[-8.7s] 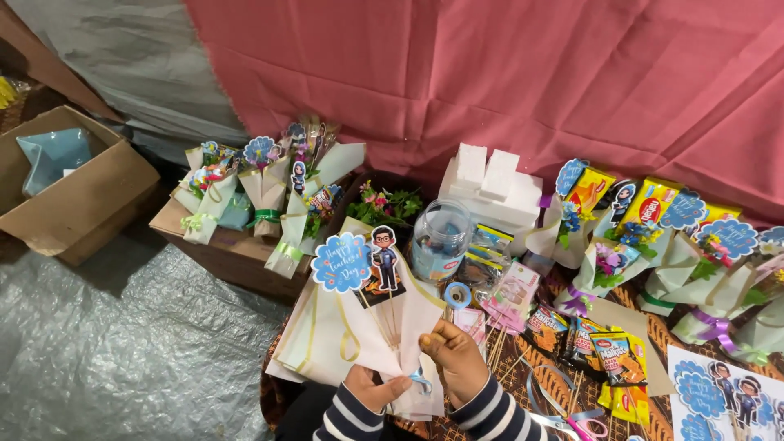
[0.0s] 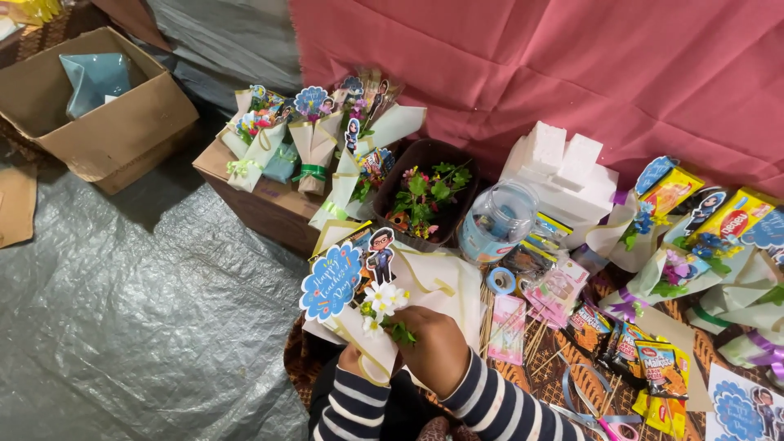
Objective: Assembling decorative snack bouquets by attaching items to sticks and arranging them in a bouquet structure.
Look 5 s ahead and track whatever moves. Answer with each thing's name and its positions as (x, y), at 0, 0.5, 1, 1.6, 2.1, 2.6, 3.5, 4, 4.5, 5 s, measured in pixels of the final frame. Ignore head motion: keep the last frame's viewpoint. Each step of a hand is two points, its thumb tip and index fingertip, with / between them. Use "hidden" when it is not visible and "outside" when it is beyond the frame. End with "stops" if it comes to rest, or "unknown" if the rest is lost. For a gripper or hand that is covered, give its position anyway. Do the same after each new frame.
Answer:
white-wrapped bouquet with boy topper and blue ribbon: hidden (373, 296) (430, 315) (577, 382) (662, 415) (657, 419) outside outside outside outside
white artificial flower sprig: (386, 309) (394, 291) (427, 295) (586, 366) (672, 391) (665, 395) outside outside outside outside
right hand: (393, 335)/(392, 322) (405, 334)/(404, 302) (476, 365)/(516, 321) outside/(576, 421) outside outside outside outside outside outside

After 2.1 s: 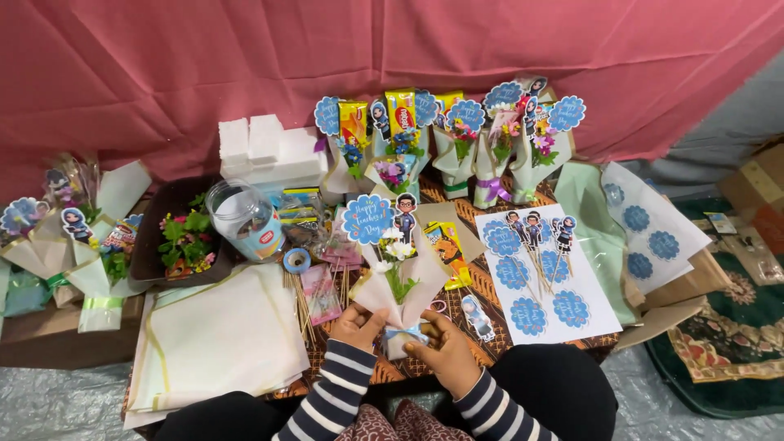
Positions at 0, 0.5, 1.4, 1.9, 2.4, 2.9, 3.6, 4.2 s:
white-wrapped bouquet with boy topper and blue ribbon: (396, 282) (400, 286) (492, 257) (533, 234) (581, 227) (591, 201) (523, 189) (459, 169)
white artificial flower sprig: (394, 261) (397, 266) (496, 239) (538, 218) (588, 216) (598, 191) (528, 182) (459, 161)
brown cardboard piece: (441, 218) (441, 218) (441, 218) (441, 218) (441, 218) (441, 218) (461, 258) (433, 241)
left hand: (384, 316)/(380, 307) (401, 323)/(397, 315) (384, 305)/(373, 290) (444, 335)/(445, 327) (443, 291)/(444, 282) (493, 231)/(474, 216) (471, 254)/(460, 245) (402, 217)/(370, 199)
right hand: (410, 350)/(420, 314) (416, 354)/(424, 315) (487, 312)/(499, 292) (527, 284)/(538, 271) (550, 267)/(555, 252) (546, 245)/(560, 230) (508, 240)/(519, 223) (456, 215)/(460, 209)

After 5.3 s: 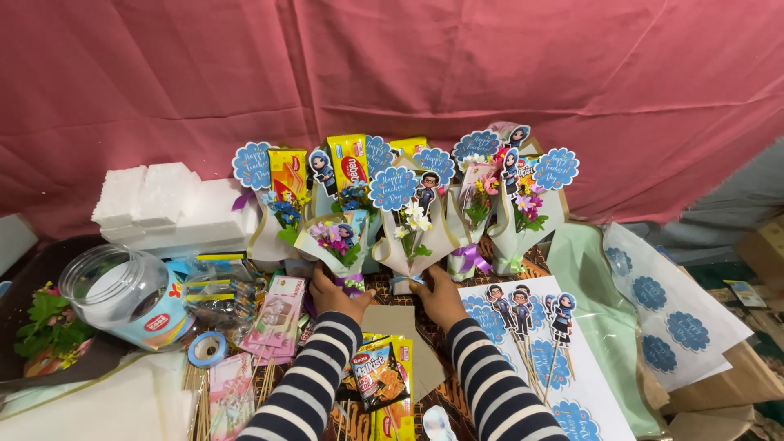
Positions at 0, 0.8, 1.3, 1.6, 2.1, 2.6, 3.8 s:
left hand: (370, 291)/(317, 268) outside outside outside outside outside (129, 381)/(43, 369)
right hand: (411, 283)/(420, 272) (430, 312)/(449, 278) outside/(428, 393) outside/(407, 410) (406, 426)/(410, 393) (399, 418)/(402, 384) (437, 368)/(436, 351)

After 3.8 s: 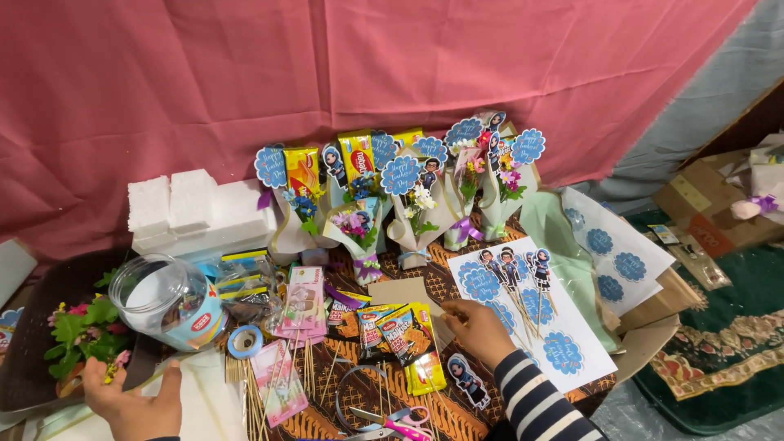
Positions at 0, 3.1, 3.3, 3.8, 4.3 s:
white-wrapped bouquet with boy topper and blue ribbon: (418, 214) (427, 220) (423, 220) (400, 224) (400, 224)
white artificial flower sprig: (420, 205) (427, 211) (425, 211) (402, 213) (402, 213)
clear plastic jar with blue label: (172, 305) (172, 305) (172, 305) (172, 305) (145, 341)
right hand: (449, 319)/(445, 307) (418, 267)/(433, 244) (425, 273)/(437, 241) (452, 317)/(457, 294) outside

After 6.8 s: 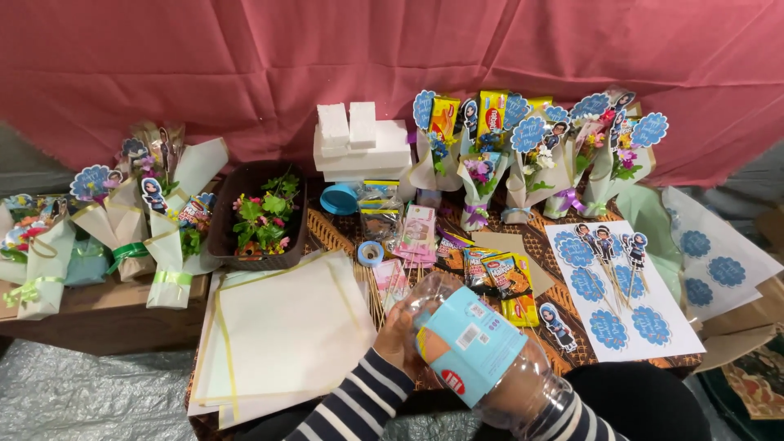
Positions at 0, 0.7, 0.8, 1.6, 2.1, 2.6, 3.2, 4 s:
clear plastic jar with blue label: (472, 349) (434, 325) (432, 321) (326, 246) (337, 270) (354, 209) (332, 207) (334, 208)
bunch of small light-blue snack packets: hidden (446, 352) (450, 348) (472, 308) (457, 298) stops
left hand: (404, 312)/(418, 296) (385, 275)/(384, 290) (375, 276)/(376, 286) (263, 239)/(294, 232) (268, 237)/(291, 237) (246, 248)/(249, 253) (290, 238)/(290, 236) (395, 315)/(372, 309)
right hand: outside (434, 381)/(428, 356) (434, 368)/(429, 344) (478, 320)/(468, 296) (431, 297)/(447, 255) (375, 224)/(387, 216) (338, 216)/(344, 183) (495, 340)/(494, 323)

